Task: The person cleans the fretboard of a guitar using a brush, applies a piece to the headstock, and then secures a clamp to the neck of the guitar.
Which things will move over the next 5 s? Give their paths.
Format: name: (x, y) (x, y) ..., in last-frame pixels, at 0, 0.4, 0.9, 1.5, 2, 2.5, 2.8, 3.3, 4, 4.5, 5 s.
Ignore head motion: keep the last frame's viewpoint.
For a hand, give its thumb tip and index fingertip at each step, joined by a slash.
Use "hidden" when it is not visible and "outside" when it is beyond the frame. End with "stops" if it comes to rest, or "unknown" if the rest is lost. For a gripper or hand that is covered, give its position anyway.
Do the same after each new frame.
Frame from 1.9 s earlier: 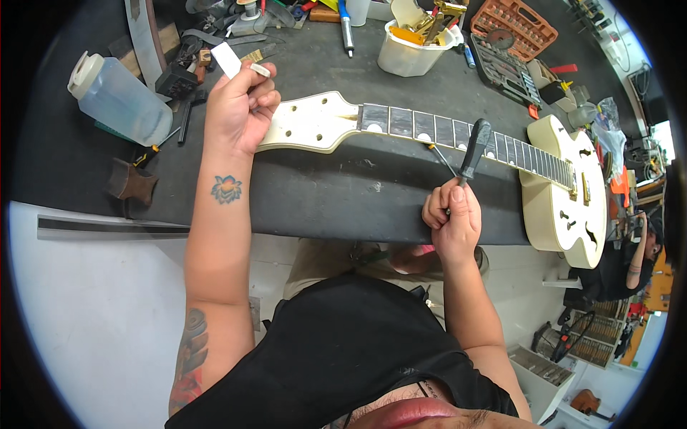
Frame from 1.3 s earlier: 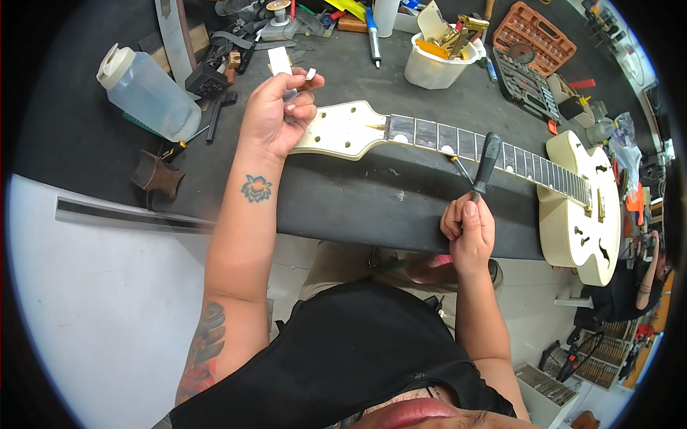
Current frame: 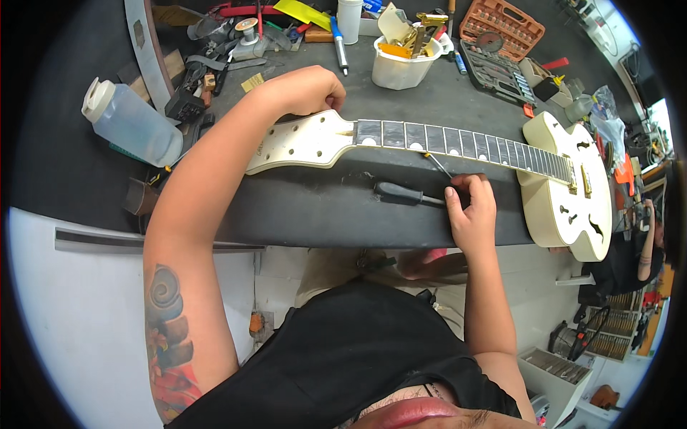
yellow and black screwdriver: (435, 162) (435, 162) (435, 162) (435, 162) (435, 162) (437, 164) (446, 162) (486, 213) (447, 233) hidden hidden
small white guitar nut: hidden hidden (341, 107) (350, 89) (365, 75) (389, 192) (398, 260) hidden hidden hidden hidden
left hand: (327, 109)/(335, 104) (346, 123)/(362, 104) (335, 112)/(353, 102) (344, 95)/(352, 83) (358, 81)/(387, 58) (393, 271)/(396, 269) (398, 276)/(392, 257) (404, 252)/(416, 252) (420, 267)/(426, 245) (407, 256)/(415, 244) (397, 245)/(397, 241)
right hand: (451, 192)/(458, 184) (450, 195)/(457, 187) (456, 194)/(460, 192) (456, 193)/(461, 192) (456, 192)/(461, 190) (451, 186)/(456, 178) (466, 189)/(470, 185) (511, 239)/(510, 240) (436, 246)/(449, 213) unknown

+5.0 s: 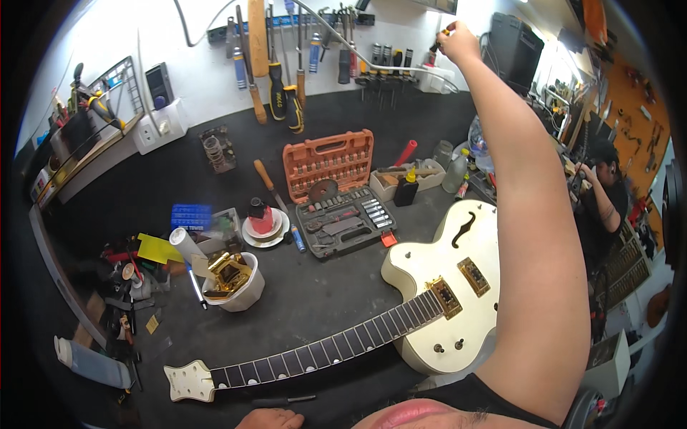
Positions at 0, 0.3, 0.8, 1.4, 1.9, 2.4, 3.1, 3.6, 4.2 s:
yellow and black screwdriver: (441, 38) (441, 46) (409, 62) hidden hidden hidden hidden hidden hidden
small white guitar nut: hidden hidden hidden hidden hidden (266, 400) (264, 394) (201, 403) hidden
left hand: (299, 425)/(302, 419) (300, 421)/(300, 421) (294, 427)/(298, 421) (296, 423)/(302, 414) (259, 402)/(258, 393) (268, 403)/(267, 396) (267, 398)/(266, 388) (202, 407)/(198, 403) (184, 313)/(181, 301)
right hand: (440, 32)/(451, 29) (442, 34)/(451, 32) (425, 55)/(420, 51) (495, 293)/(492, 279) (332, 389)/(329, 387) (322, 394)/(323, 389) (324, 396)/(322, 393) stops

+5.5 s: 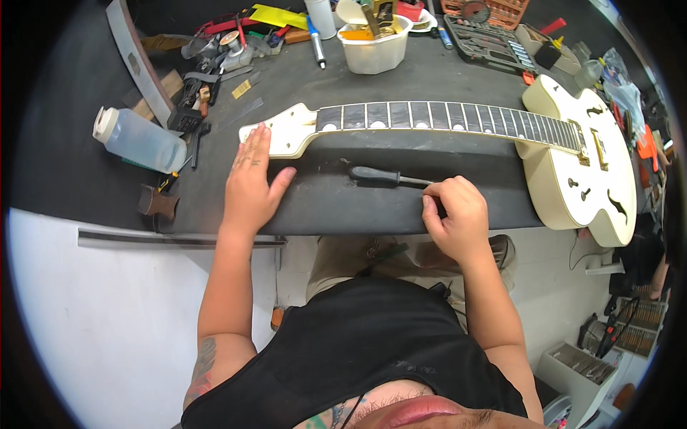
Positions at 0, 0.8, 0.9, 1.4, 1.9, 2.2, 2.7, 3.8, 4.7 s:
black-handled driver: (392, 178) (392, 178) (392, 178) (392, 178) (392, 178) (390, 179) (387, 187) outside (481, 28)
left hand: (290, 167)/(269, 127) (304, 189)/(278, 137) (268, 175)/(241, 139) (279, 168)/(263, 124) (312, 184)/(313, 165) (370, 192)/(368, 171) (374, 193)/(374, 170) (496, 10)/outside (474, 27)/(479, 25)
right hand: (432, 199)/(433, 198) (432, 197)/(434, 195) (431, 197)/(433, 196) (431, 196)/(433, 194) (432, 192)/(433, 176) (428, 188)/(430, 178) (432, 201)/(439, 203) (415, 208)/(429, 212) (409, 222)/(421, 222)

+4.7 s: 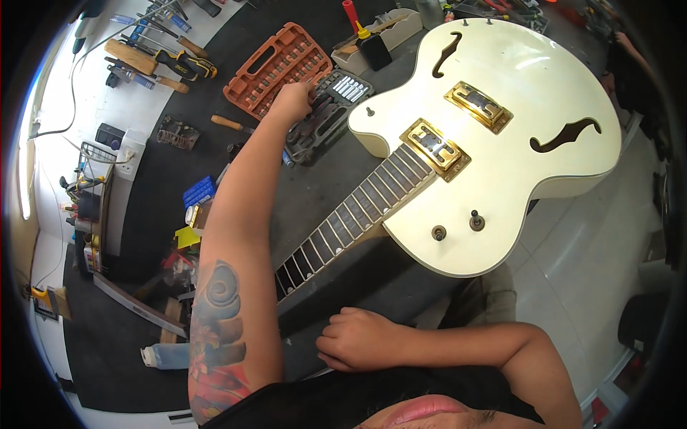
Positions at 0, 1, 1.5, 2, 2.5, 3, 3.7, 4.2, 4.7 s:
left hand: (308, 105)/(312, 96) (300, 115)/(301, 111) (272, 311)/(262, 298) (260, 318)/(245, 304) stops
right hand: (327, 356)/(340, 349) (329, 354)/(342, 348) (333, 340)/(344, 338) (336, 330)/(347, 331) (338, 328)/(346, 330) (339, 328)/(347, 331) (333, 335)/(335, 318) (336, 343)/(328, 319) (337, 336)/(332, 321)

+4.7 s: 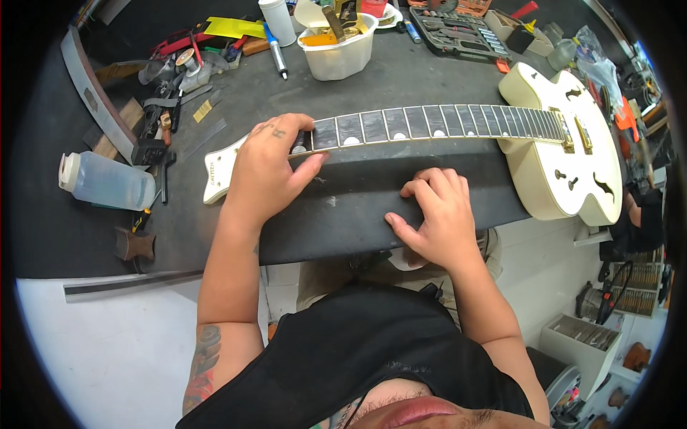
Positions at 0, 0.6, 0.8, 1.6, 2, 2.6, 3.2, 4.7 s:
left hand: (317, 155)/(311, 126) (309, 153)/(302, 124) (307, 147)/(301, 114) (307, 149)/(294, 107) (306, 149)/(292, 103) (319, 156)/(314, 125) (320, 153)/(313, 118) (331, 150)/(333, 110)
right hand: (398, 218)/(412, 196) (397, 212)/(412, 198) (399, 212)/(411, 197) (400, 211)/(412, 197) (399, 209)/(411, 197) (407, 209)/(417, 199) (404, 211)/(414, 185) (419, 205)/(425, 198)

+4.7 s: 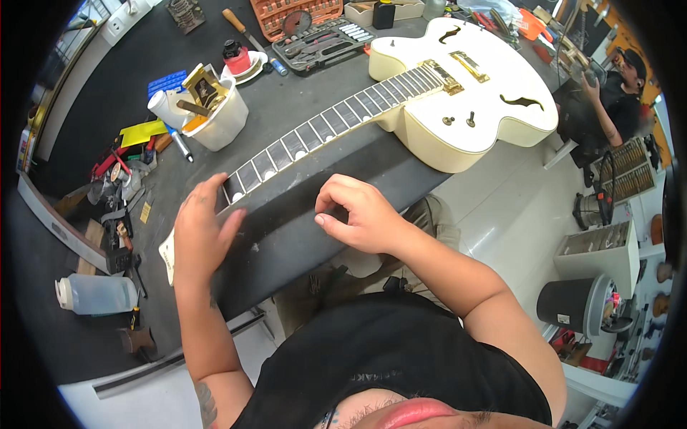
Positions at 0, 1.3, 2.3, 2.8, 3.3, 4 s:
cream hollow-body electric guitar: (359, 108) (390, 165) (347, 161) (367, 154) (354, 153) (368, 153)
left hand: (234, 208)/(220, 178) (280, 308)/(258, 271) (268, 311)/(245, 268) stops
right hand: (323, 220)/(326, 211) (479, 35)/(481, 27) unknown

